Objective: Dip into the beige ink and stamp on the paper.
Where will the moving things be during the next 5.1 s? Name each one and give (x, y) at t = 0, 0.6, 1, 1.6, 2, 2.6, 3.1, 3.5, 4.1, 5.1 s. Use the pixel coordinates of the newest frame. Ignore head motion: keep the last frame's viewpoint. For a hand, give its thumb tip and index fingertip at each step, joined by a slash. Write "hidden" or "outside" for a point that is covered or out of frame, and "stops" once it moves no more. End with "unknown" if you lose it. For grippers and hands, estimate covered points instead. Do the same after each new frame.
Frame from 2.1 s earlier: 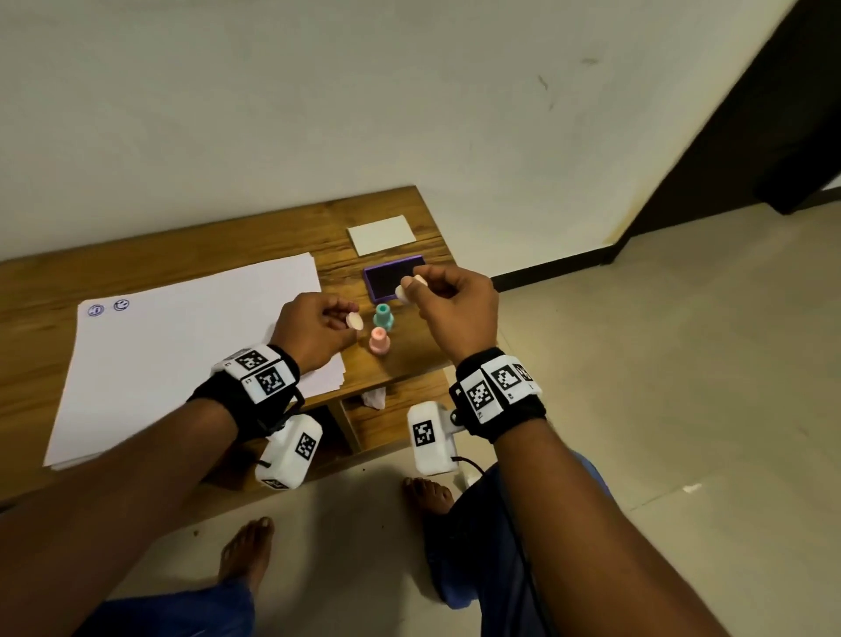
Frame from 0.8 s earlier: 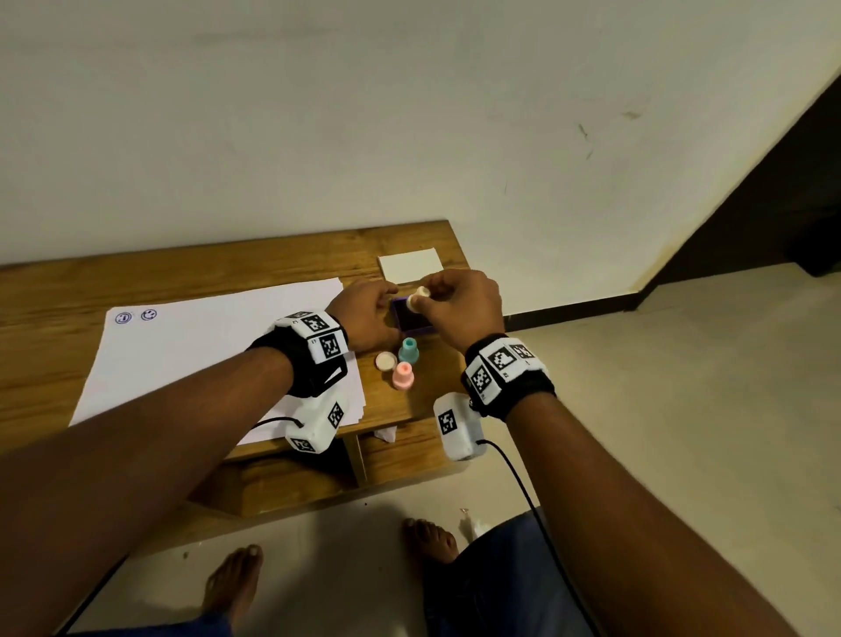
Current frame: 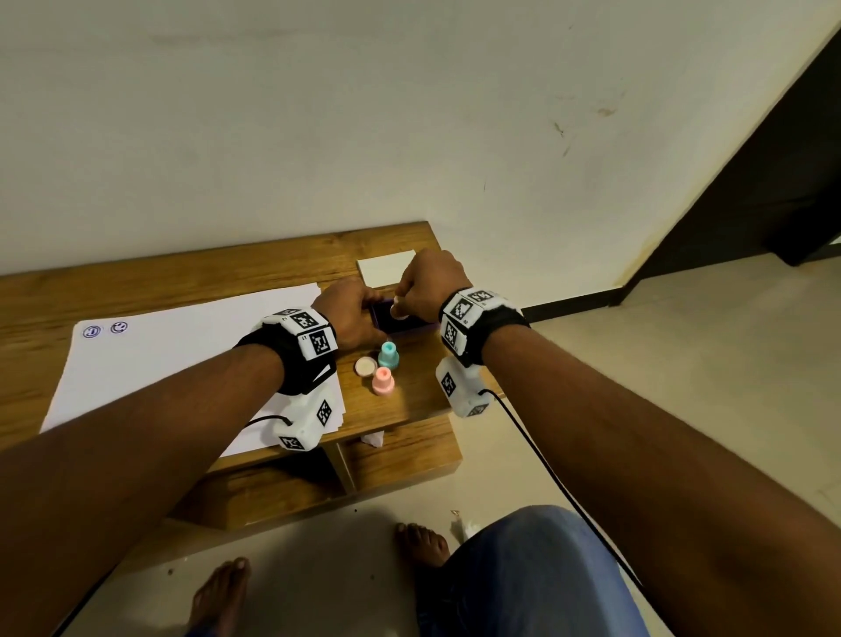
small beige stamp: (398, 310) (400, 312) (400, 312) (395, 251) (191, 279) (125, 312) (134, 312) (139, 319) (136, 322) (179, 298)
left hand: (391, 337)/(390, 303) (392, 341)/(393, 312) (389, 339)/(389, 308) (318, 314)/(304, 283) (76, 372)/(49, 340) (136, 409)/(89, 359) (142, 408)/(95, 361) (143, 407)/(98, 360) (145, 409)/(105, 363) (126, 388)/(83, 361)
right hand: (393, 313)/(400, 300) (397, 319)/(406, 293) (398, 322)/(404, 291) (388, 258)/(397, 247) (185, 283)/(190, 273) (116, 316)/(124, 302) (129, 311)/(133, 302) (130, 322)/(138, 307) (136, 329)/(146, 312) (174, 303)/(184, 293)

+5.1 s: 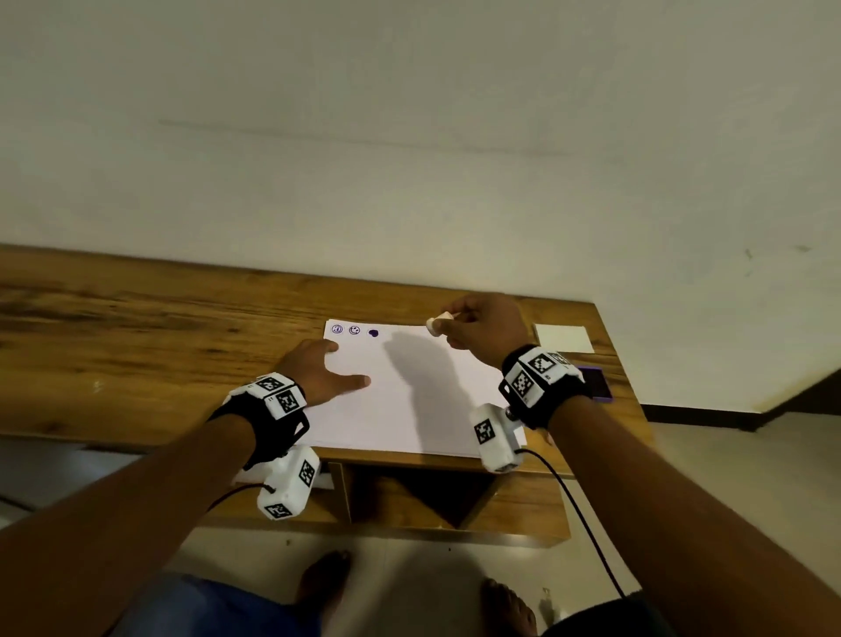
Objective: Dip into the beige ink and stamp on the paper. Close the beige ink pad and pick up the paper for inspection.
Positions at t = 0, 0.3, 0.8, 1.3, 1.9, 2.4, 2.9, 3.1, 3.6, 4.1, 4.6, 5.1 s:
small beige stamp: (438, 324) (534, 348) (615, 412) (603, 398) (501, 411) (489, 405) (488, 402) (479, 406) (481, 408) (502, 410) (601, 422) (590, 432)
round beige stamp cap: (543, 417) (543, 417) (543, 417) (545, 416) (476, 429) (475, 410) (476, 407) (468, 411) (474, 410) hidden hidden hidden
left hand: (371, 379)/(334, 348) (406, 379)/(398, 364) (538, 434)/(535, 408) (557, 429)/(552, 410) (485, 438)/(479, 411) (487, 417)/(476, 392) (486, 415)/(475, 389) (477, 416)/(468, 394) (485, 421)/(476, 388) (502, 430)/(499, 401) (556, 444)/(551, 420) (552, 439)/(543, 418)
right hand: (433, 328)/(442, 322) (531, 349)/(536, 341) (607, 407)/(616, 388) (600, 396)/(606, 380) (497, 411)/(502, 389) (491, 401)/(492, 384) (491, 401)/(493, 384) (481, 405)/(484, 387) (496, 396)/(487, 394) (495, 413)/(494, 405) (595, 419)/(599, 415) (590, 420)/(598, 406)

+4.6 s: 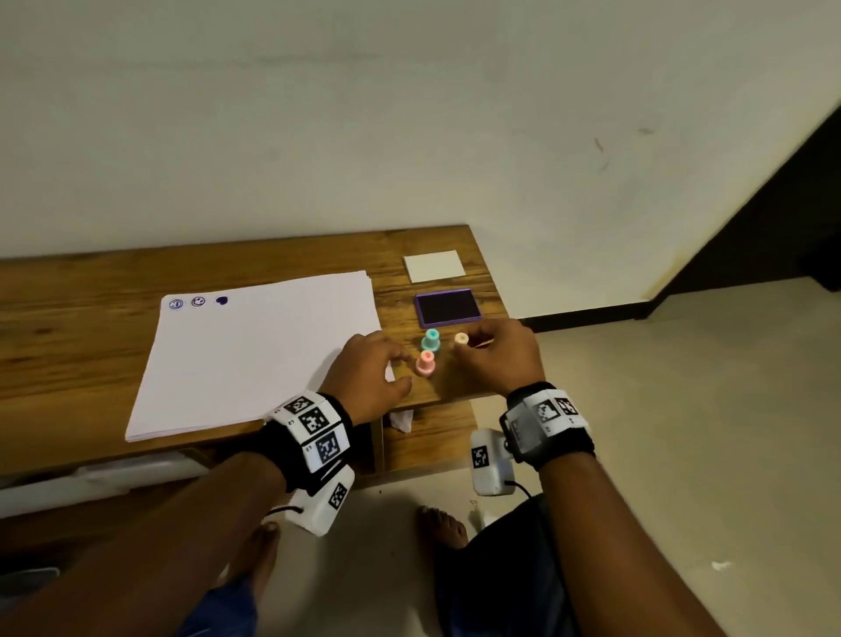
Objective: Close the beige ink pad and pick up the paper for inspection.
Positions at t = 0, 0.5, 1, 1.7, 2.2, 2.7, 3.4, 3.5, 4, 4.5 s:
white paper sheet with a few corner stamps: (263, 351) (263, 351) (263, 351) (263, 351) (258, 351) (257, 348) (229, 277) (219, 272) (170, 175) outside
left hand: (416, 375)/(413, 352) (411, 371)/(405, 352) (161, 387)/(154, 369) (189, 416)/(161, 370) (188, 412)/(161, 368) (189, 412)/(161, 367) (99, 324)/(116, 328) (60, 297)/(76, 301) outside outside
right hand: (454, 342)/(462, 336) (450, 344)/(460, 327) (340, 344)/(358, 325) (351, 327)/(370, 333) (304, 332)/(357, 331) (331, 288)/(340, 311) (340, 253)/(341, 257) (349, 241)/(343, 242) (388, 129)/(395, 164) outside

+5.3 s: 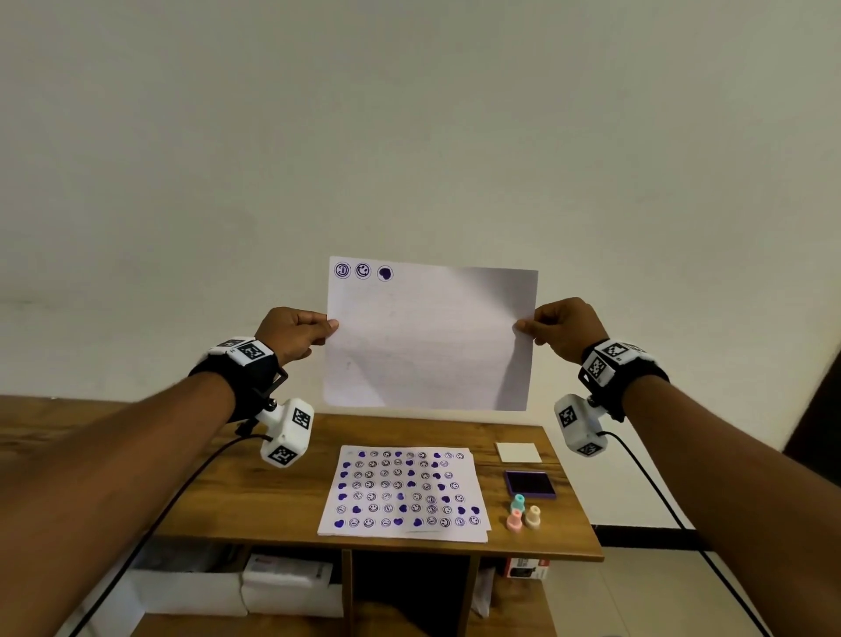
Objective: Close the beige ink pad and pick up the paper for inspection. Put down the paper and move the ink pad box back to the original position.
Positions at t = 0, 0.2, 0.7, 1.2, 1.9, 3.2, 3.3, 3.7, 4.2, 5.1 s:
white paper sheet with a few corner stamps: (430, 336) (429, 338) (430, 339) (431, 341) (429, 340) (406, 490) (405, 495) (402, 493) (401, 494) (399, 481)
left hand: (336, 321)/(331, 321) (336, 323)/(331, 323) (336, 324)/(331, 324) (338, 327)/(333, 328) (336, 327)/(331, 327) (331, 478)/(330, 472) (333, 481)/(330, 474) (337, 480)/(332, 475) (338, 476)/(332, 475) (474, 511)/(471, 479)
right hand: (518, 323)/(529, 336) (516, 324)/(528, 337) (519, 325)/(525, 335) (520, 329)/(527, 338) (516, 328)/(523, 336) (472, 474)/(479, 439) (467, 479)/(474, 448) (463, 478)/(471, 470) (462, 478)/(472, 473) (501, 442)/(531, 437)

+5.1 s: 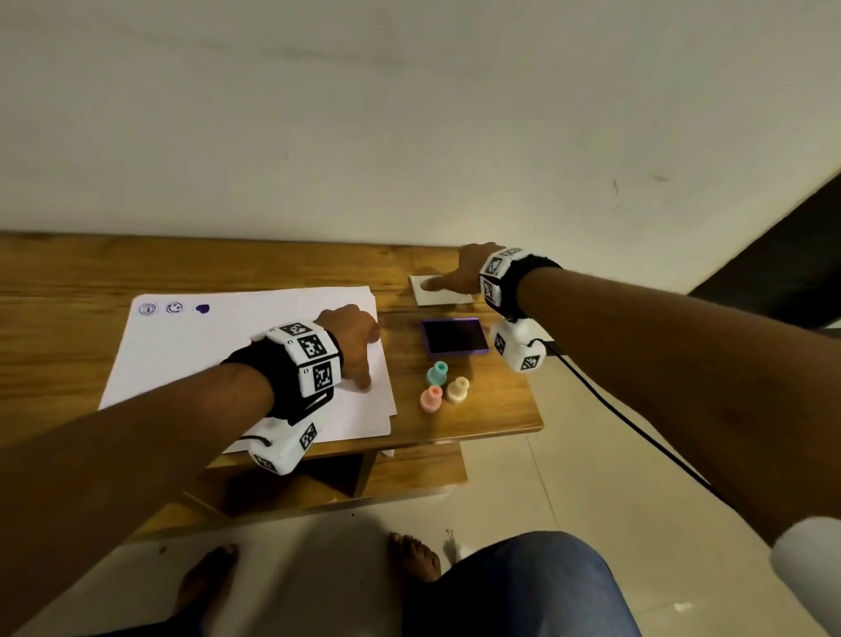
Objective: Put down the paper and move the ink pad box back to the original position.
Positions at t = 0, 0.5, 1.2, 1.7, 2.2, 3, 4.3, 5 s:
white rectangular ink pad lid: (440, 290) (434, 290) (452, 321) (446, 332) (445, 331) (457, 334) stops
purple ink pad: (455, 336) (455, 336) (455, 336) (441, 343) (444, 344) (454, 352) (451, 355) (448, 355)
left hand: (372, 390)/(372, 336) (373, 350)/(372, 333) (373, 383)/(370, 342) (427, 351)/(415, 314) (430, 350)/(427, 326) (438, 338)/(437, 321) (437, 340)/(423, 311) (439, 361)/(435, 323)
right hand: (419, 281)/(463, 268) (411, 291)/(449, 268) (428, 323)/(469, 295) (425, 337)/(464, 310) (439, 321)/(472, 306) (484, 337)/(491, 335) (476, 331)/(479, 313) (471, 359)/(458, 316)

